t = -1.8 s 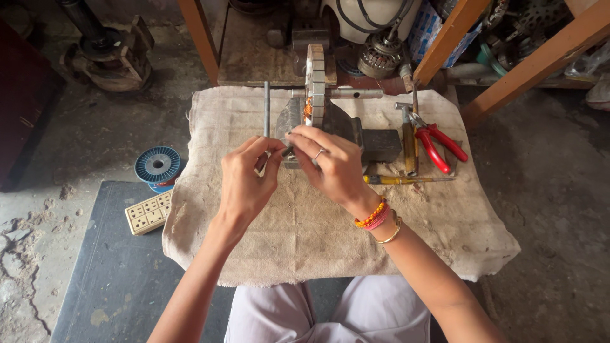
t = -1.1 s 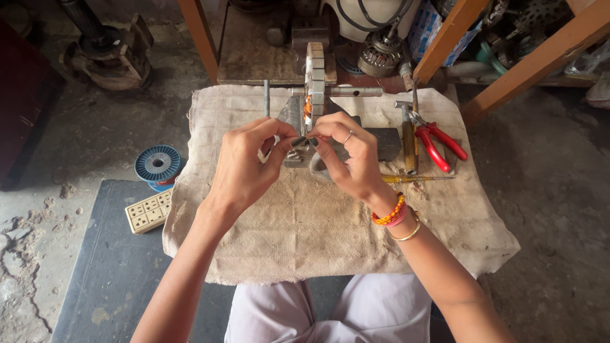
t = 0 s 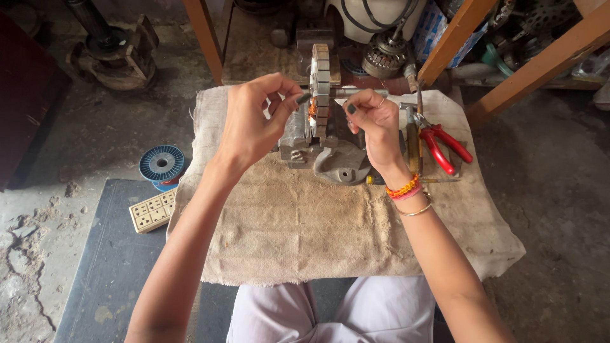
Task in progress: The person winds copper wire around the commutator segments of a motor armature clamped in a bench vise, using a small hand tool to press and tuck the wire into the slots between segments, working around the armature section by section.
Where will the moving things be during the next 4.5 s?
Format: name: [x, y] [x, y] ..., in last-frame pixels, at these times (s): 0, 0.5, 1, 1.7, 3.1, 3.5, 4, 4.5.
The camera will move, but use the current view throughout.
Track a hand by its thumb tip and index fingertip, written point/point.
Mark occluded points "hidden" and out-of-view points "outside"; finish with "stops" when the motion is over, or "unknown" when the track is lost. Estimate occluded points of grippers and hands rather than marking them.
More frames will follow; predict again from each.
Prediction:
thin copper wire: [334, 103] [330, 95] [331, 106] [318, 129] hidden [327, 92] [327, 109] [313, 138]
left hand: [294, 101]/[297, 95] [283, 92]/[286, 90] [255, 147]/[264, 144] [304, 156]/[303, 149] [346, 104]/[354, 94] [290, 91]/[292, 89] [283, 132]/[291, 130] [323, 187]/[319, 177]
right hand: [346, 106]/[345, 106] [335, 93]/[333, 90] [343, 114]/[336, 105] [326, 139]/[322, 130] [342, 91]/[345, 88] [334, 92]/[332, 84] [337, 112]/[331, 106] [315, 148]/[314, 140]

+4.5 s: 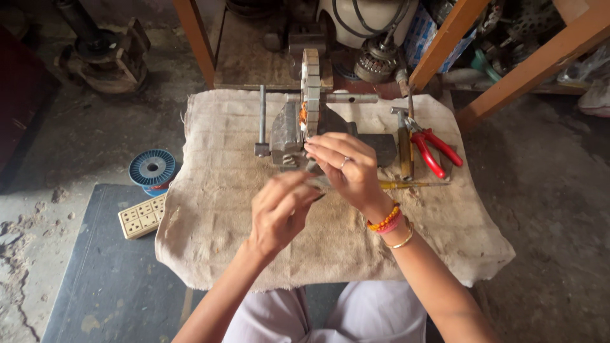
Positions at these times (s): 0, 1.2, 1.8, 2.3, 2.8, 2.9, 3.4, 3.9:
thin copper wire: [306, 143] [321, 146] [322, 143] [329, 147] [351, 123] [353, 107] [348, 102] [371, 145]
left hand: [316, 191]/[312, 182] [320, 141]/[312, 116] [320, 138]/[317, 113] [320, 136]/[326, 121] [320, 138]/[321, 120] [322, 138]/[317, 117] [321, 140]/[316, 110] [334, 128]/[317, 79]
right hand: [308, 152]/[307, 145] [334, 156]/[326, 151] [334, 152]/[331, 150] [344, 163]/[339, 158] [369, 123]/[363, 120] [366, 107]/[360, 104] [356, 100]/[354, 94] [366, 80]/[365, 79]

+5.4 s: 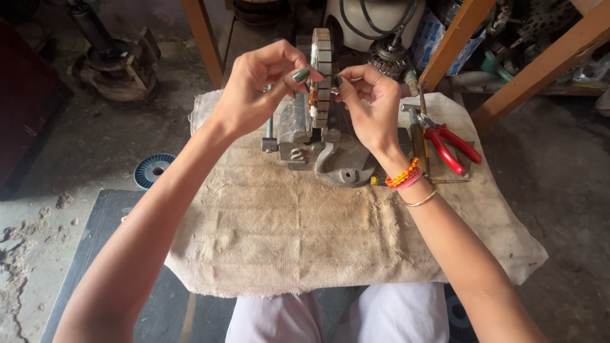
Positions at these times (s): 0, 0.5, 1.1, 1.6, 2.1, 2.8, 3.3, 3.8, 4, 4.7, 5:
thin copper wire: [330, 78] [333, 93] [339, 99] [359, 101] [380, 116] [390, 113] [356, 134] [332, 86] [331, 82] [309, 139] [323, 114]
left hand: [307, 71]/[309, 70] [287, 97]/[294, 91] [297, 103]/[294, 101] [295, 110]/[306, 76] [296, 128]/[310, 81] [369, 124]/[383, 116] [358, 142]/[349, 141] [298, 97]/[292, 91] [291, 97]/[287, 94] [324, 202]/[319, 194] [314, 177]/[317, 151]
right hand: [327, 67]/[327, 66] [338, 103]/[335, 104] [352, 103]/[350, 100] [372, 103]/[369, 98] [392, 115]/[390, 110] [410, 108]/[395, 114] [351, 118]/[345, 112] [330, 73]/[322, 72] [328, 72]/[319, 67] [318, 134]/[312, 121] [335, 117]/[327, 111]

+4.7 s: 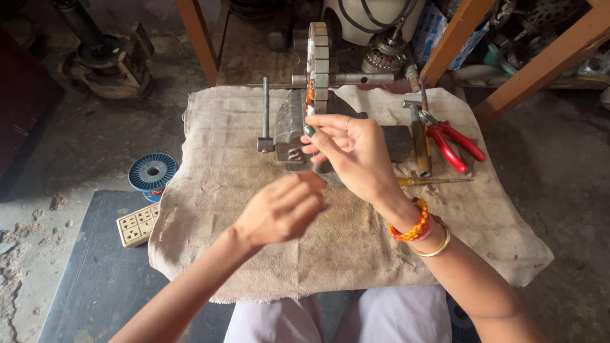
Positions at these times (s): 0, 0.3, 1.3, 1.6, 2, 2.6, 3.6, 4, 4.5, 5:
thin copper wire: [307, 138] [322, 112] [340, 93] [357, 93] [359, 115] [343, 119] [331, 88] [291, 126] [311, 121] [333, 94]
left hand: [324, 203]/[318, 195] [313, 177]/[316, 150] [300, 140]/[304, 85] [317, 127]/[311, 86] [334, 125]/[340, 109] [320, 100]/[328, 98] [249, 110]/[251, 108] [285, 150]/[286, 149] [313, 160]/[311, 128] [304, 146]/[308, 89]
right hand: [316, 133]/[310, 120] [334, 114]/[325, 108] [351, 96]/[342, 89] [365, 96]/[357, 90] [376, 118]/[367, 112] [352, 113]/[346, 111] [342, 85]/[336, 80] [309, 125]/[297, 118] [323, 131]/[313, 120] [349, 108]/[339, 96]

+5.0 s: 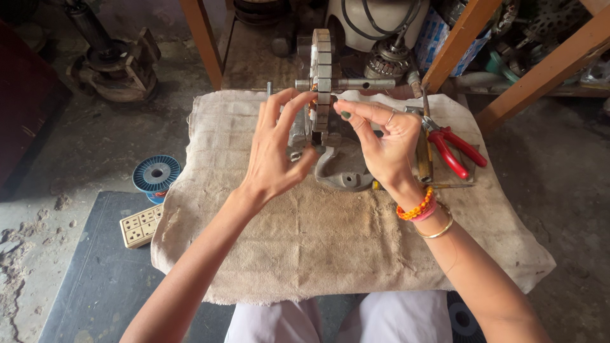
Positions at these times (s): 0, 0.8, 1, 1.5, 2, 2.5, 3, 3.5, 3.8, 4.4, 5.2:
thin copper wire: [335, 99] [336, 97] [367, 109] [367, 118] [360, 110] [341, 108] [312, 120] [352, 121] [362, 121] [380, 121] [398, 119]
left hand: [306, 150]/[311, 93] [291, 139]/[313, 92] [292, 140]/[309, 90] [298, 111]/[298, 82] [310, 101]/[309, 95] [310, 100]/[312, 103] [315, 98]/[321, 108] [311, 90]/[309, 90] [310, 92]/[310, 92] [310, 89]/[310, 86] [351, 116]/[349, 96]
right hand: [351, 112]/[342, 101] [342, 101]/[336, 93] [346, 96]/[341, 87] [350, 106]/[345, 100] [349, 106]/[349, 104] [351, 113]/[353, 115] [322, 125]/[321, 124] [340, 112]/[343, 113] [349, 108]/[352, 108] [355, 98]/[357, 99] [379, 93]/[387, 94]

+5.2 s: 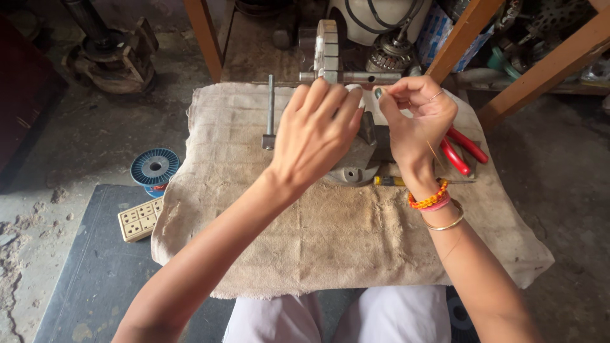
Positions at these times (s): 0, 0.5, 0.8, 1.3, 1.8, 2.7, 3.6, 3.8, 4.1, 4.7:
thin copper wire: [400, 114] [421, 129] [363, 87] [338, 84] [336, 80] [309, 119] [338, 101] [346, 90] [342, 90] hidden
left hand: [354, 110]/[352, 90] [367, 95]/[371, 82] [362, 83]/[368, 81] [298, 44]/[295, 55] [294, 47]/[294, 57] [313, 183]/[315, 182] [300, 130]/[310, 85] [299, 133]/[309, 86] [305, 126]/[307, 84] [390, 109]/[385, 97]
right hand: [381, 87]/[390, 88] [342, 95]/[348, 71] [344, 70]/[333, 76] [346, 62]/[336, 61] [332, 62]/[328, 55] [321, 122]/[315, 116] [351, 101]/[348, 98] [355, 86]/[351, 82] [350, 83]/[344, 80] [356, 84]/[359, 86]

